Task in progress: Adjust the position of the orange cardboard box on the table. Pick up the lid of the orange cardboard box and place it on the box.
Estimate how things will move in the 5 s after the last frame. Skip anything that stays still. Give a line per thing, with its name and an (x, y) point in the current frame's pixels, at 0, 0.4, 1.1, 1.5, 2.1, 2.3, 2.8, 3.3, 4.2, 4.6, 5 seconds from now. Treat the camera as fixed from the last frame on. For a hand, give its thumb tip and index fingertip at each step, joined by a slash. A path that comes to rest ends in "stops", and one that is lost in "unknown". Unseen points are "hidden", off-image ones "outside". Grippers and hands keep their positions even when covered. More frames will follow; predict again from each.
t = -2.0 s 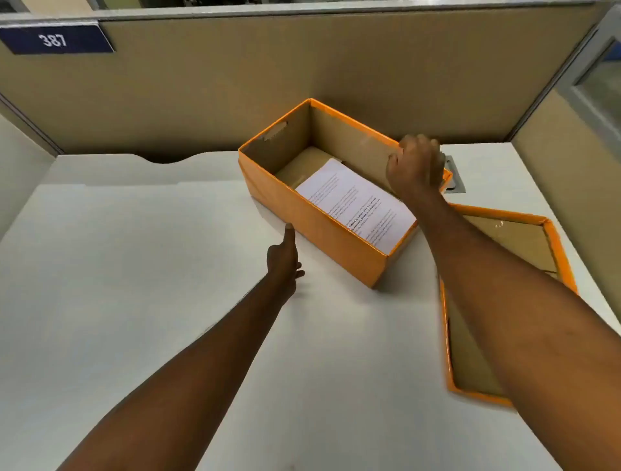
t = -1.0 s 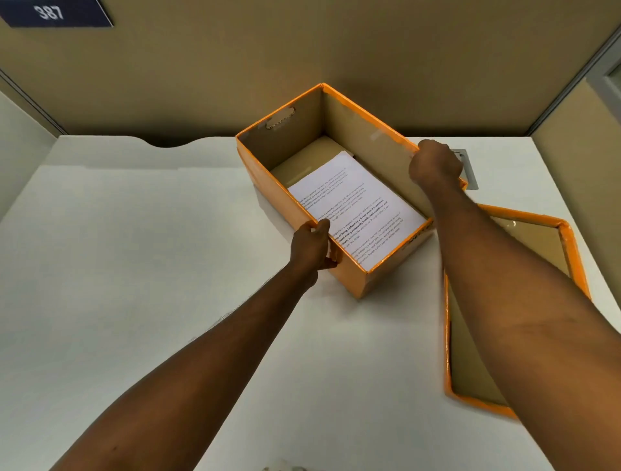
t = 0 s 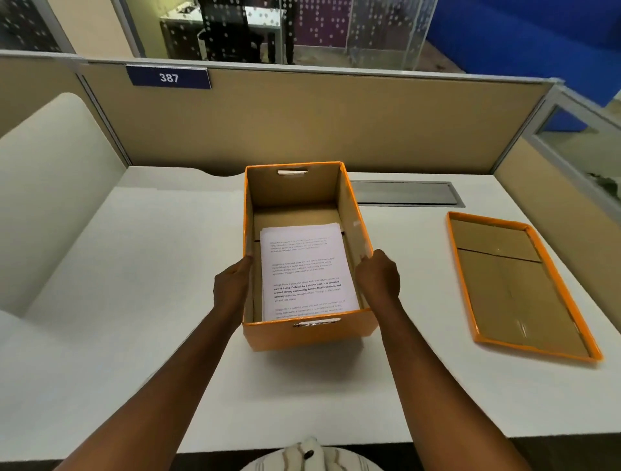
orange cardboard box: (305, 257) (297, 285) (284, 283) stops
orange box lid: (516, 286) (516, 286) (516, 286) (516, 286) (514, 284) (509, 285) (492, 266) (473, 220) (320, 205) (302, 242) (294, 254)
left hand: (250, 251)/(261, 268) (223, 269)/(233, 303) (305, 266)/(305, 265) (452, 280)/(436, 283) (489, 298)/(469, 299) (485, 296)/(463, 297) (467, 282)/(435, 281) (524, 197)/(506, 215) (269, 184)/(267, 183) (249, 213)/(247, 212) (243, 230)/(237, 224)
right hand: (366, 262)/(371, 262) (356, 302)/(361, 296) (387, 283)/(397, 286) (464, 281)/(474, 286) (555, 298)/(580, 305) (557, 304)/(574, 312) (557, 263)/(558, 270) (500, 232)/(511, 227) (389, 224)/(402, 230) (354, 246)/(370, 254) (347, 257)/(364, 260)

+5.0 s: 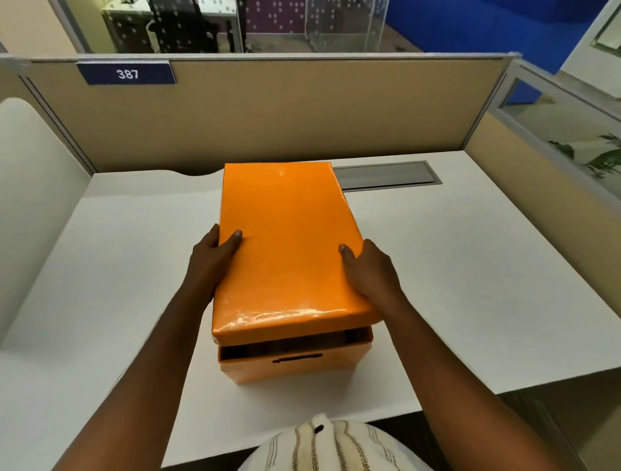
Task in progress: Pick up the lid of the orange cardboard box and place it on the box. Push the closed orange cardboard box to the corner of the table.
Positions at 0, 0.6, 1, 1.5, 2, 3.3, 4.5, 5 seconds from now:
orange cardboard box: (295, 354) (295, 354) (295, 354) (295, 354) (295, 354) (295, 354) hidden (149, 194)
orange box lid: (288, 248) (288, 268) (292, 265) (291, 264) (294, 263) (299, 262) hidden (167, 188)
left hand: (237, 229)/(228, 224) (238, 261)/(226, 248) (248, 259)/(233, 246) (247, 262)/(236, 261) (231, 287)/(215, 277) (248, 232)/(230, 220) unknown
right hand: (344, 244)/(359, 245) (340, 273)/(357, 269) (343, 270)/(364, 264) (341, 274)/(367, 261) (349, 283)/(364, 265) (328, 222)/(342, 205) unknown

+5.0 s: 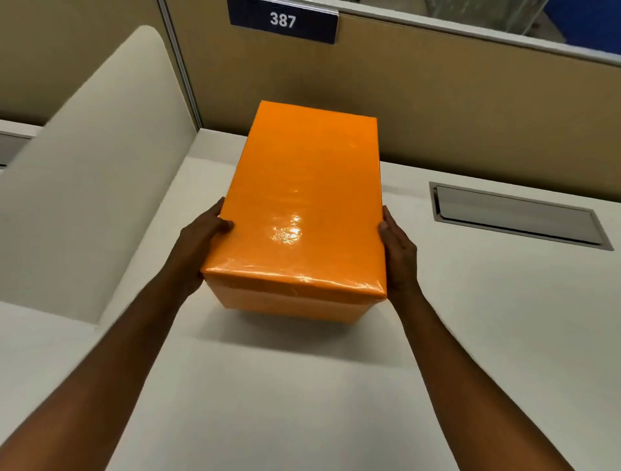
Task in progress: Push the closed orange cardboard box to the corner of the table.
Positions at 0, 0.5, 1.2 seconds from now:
orange cardboard box: (305, 214) (234, 170) (211, 160)
orange box lid: (309, 194) (232, 148) (207, 138)
left hand: (228, 219)/(229, 196) (162, 166)/(158, 152) (140, 160)/(131, 154)
right hand: (383, 226)/(383, 210) (301, 174)/(307, 165) (264, 162)/(274, 156)

